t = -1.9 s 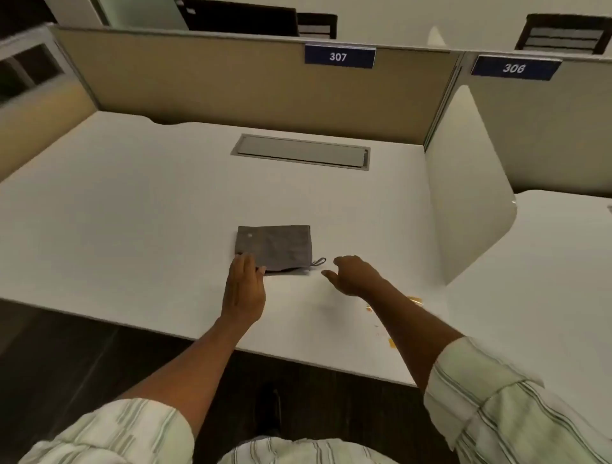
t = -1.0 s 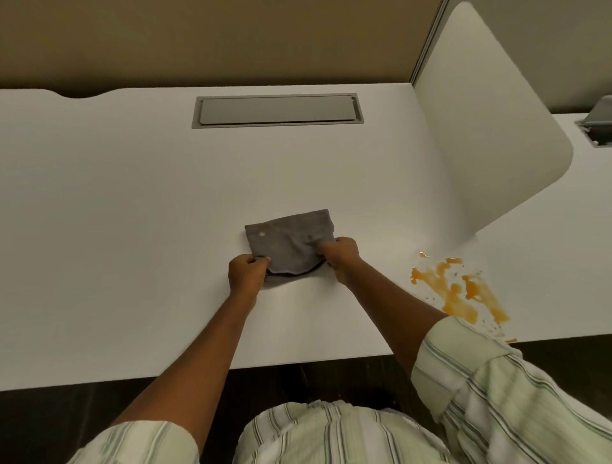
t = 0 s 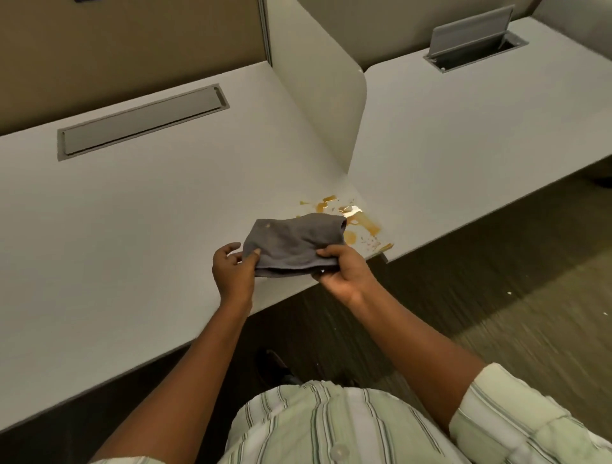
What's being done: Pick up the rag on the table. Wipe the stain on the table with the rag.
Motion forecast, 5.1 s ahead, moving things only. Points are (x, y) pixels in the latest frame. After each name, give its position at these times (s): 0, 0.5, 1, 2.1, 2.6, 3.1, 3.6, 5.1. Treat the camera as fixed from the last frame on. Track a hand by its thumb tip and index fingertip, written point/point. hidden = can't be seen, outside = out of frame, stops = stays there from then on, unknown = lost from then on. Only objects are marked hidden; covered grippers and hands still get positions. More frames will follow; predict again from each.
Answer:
gray rag with pink lining: (294, 245) (368, 292) (397, 310) (310, 237) (301, 231) (307, 221) (309, 244) (307, 224)
left hand: (260, 251)/(243, 245) (319, 281)/(306, 274) (294, 284)/(286, 280) (260, 216)/(262, 214) (256, 211)/(257, 209) stops
right hand: (318, 258)/(323, 237) (386, 289)/(381, 276) (389, 294)/(407, 282) (283, 224)/(292, 221) (267, 229)/(280, 215) (283, 217)/(292, 199) (289, 248)/(291, 228) (298, 222)/(295, 191)

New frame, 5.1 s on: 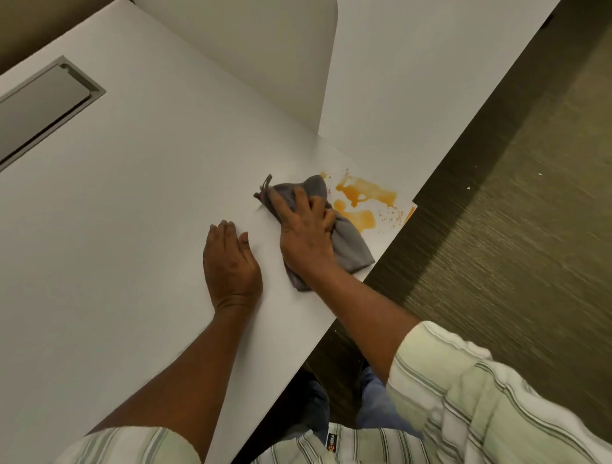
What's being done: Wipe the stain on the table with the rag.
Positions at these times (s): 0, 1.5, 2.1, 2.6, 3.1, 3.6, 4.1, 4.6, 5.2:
gray rag with pink lining: (316, 230) (338, 181) (333, 195) (329, 201) (322, 206) (320, 190) (312, 232) (346, 207) (347, 217)
right hand: (295, 227)/(274, 188) (321, 165)/(343, 138) (328, 184)/(348, 156) (326, 194)/(337, 173) (322, 200)/(326, 186) (312, 187)/(310, 158) (303, 232)/(302, 198) (337, 202)/(344, 173) (336, 223)/(332, 199)

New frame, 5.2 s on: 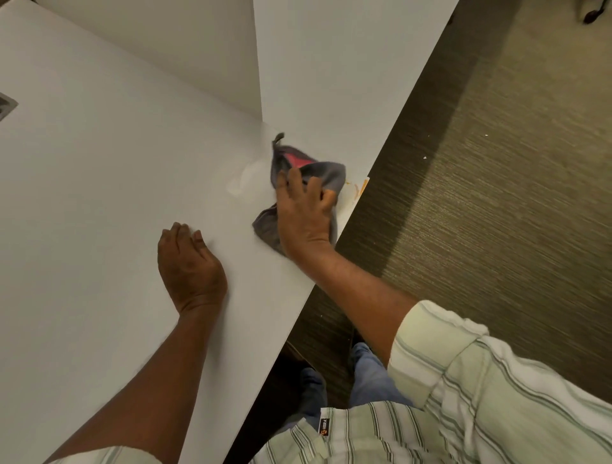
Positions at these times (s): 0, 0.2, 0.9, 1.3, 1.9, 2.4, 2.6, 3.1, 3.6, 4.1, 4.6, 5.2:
gray rag with pink lining: (301, 199) (291, 217) (354, 180) (343, 199) (317, 233) (325, 212) (332, 196) (283, 171) (282, 213) (274, 180) (299, 224) (300, 224)
right hand: (291, 206)/(284, 183) (277, 224)/(273, 211) (353, 177)/(351, 150) (337, 190)/(346, 177) (311, 215)/(327, 200) (311, 190)/(335, 169) (318, 174)/(338, 156) (260, 161)/(261, 133) (268, 214)/(254, 203) (258, 172)/(250, 165) (285, 231)/(275, 222) (273, 228)/(275, 206)

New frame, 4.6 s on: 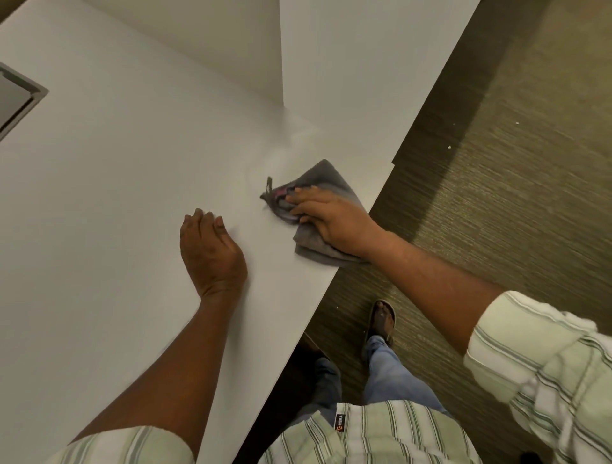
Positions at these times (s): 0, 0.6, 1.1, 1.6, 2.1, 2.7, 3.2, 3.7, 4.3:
gray rag with pink lining: (320, 211) (322, 212) (342, 200) (302, 147) (287, 196) (321, 161) (319, 194) (290, 147) (346, 233)
right hand: (306, 219)/(296, 210) (294, 215)/(296, 193) (332, 189)/(326, 171) (277, 138)/(279, 127) (263, 200)/(266, 190) (293, 145)/(305, 132) (314, 206)/(316, 164) (293, 146)/(290, 127) (352, 239)/(352, 218)

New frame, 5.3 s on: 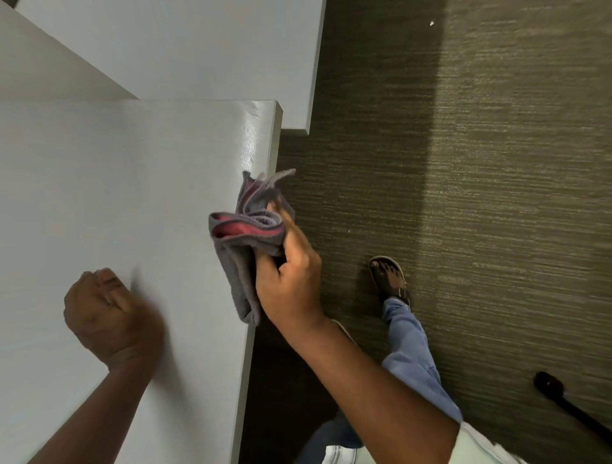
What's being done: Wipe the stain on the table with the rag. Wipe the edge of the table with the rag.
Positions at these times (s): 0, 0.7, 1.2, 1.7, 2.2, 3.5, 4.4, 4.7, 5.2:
gray rag with pink lining: (251, 239) (254, 225) (258, 207) (271, 129) (260, 183) (260, 163) (259, 139) (308, 136) (357, 130)
left hand: (92, 278)/(111, 301) (96, 276)/(113, 298) (97, 273)/(115, 295) (99, 276)/(117, 291) (99, 280)/(115, 292) (99, 285)/(106, 280) (103, 284)/(104, 279) (125, 275)/(130, 273) (176, 250)/(192, 251)
right hand: (262, 236)/(273, 203) (269, 225)/(274, 194) (272, 206)/(274, 180) (281, 128)/(280, 124) (266, 188)/(269, 156) (251, 191)/(242, 155) (253, 166)/(238, 130) (323, 138)/(308, 111) (357, 105)/(348, 106)

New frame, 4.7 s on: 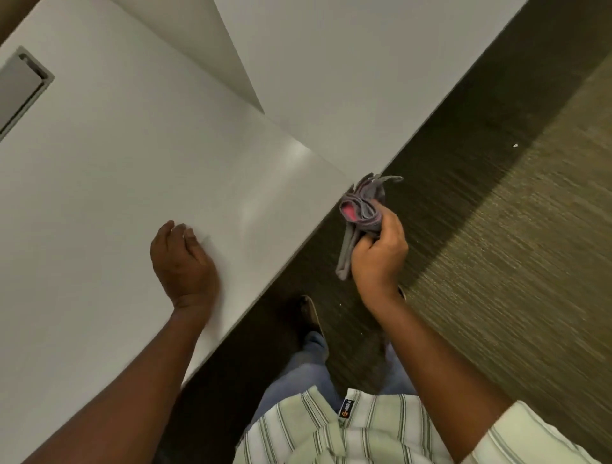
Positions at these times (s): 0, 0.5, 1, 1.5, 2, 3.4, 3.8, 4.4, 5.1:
gray rag with pink lining: (361, 219) (397, 229) (387, 215) (384, 204) (390, 200) (306, 146) (327, 164) (314, 139) (357, 181)
left hand: (183, 234)/(183, 230) (229, 243)/(236, 246) (232, 243)/(228, 246) (230, 239)/(236, 245) (233, 229)/(236, 236) (218, 236)/(221, 237) stops
right hand: (370, 227)/(371, 203) (407, 214)/(402, 207) (390, 206)/(388, 200) (382, 191)/(374, 185) (393, 185)/(381, 185) (317, 146)/(295, 135) (338, 164)/(316, 155) (309, 131)/(297, 133) (353, 176)/(332, 160)

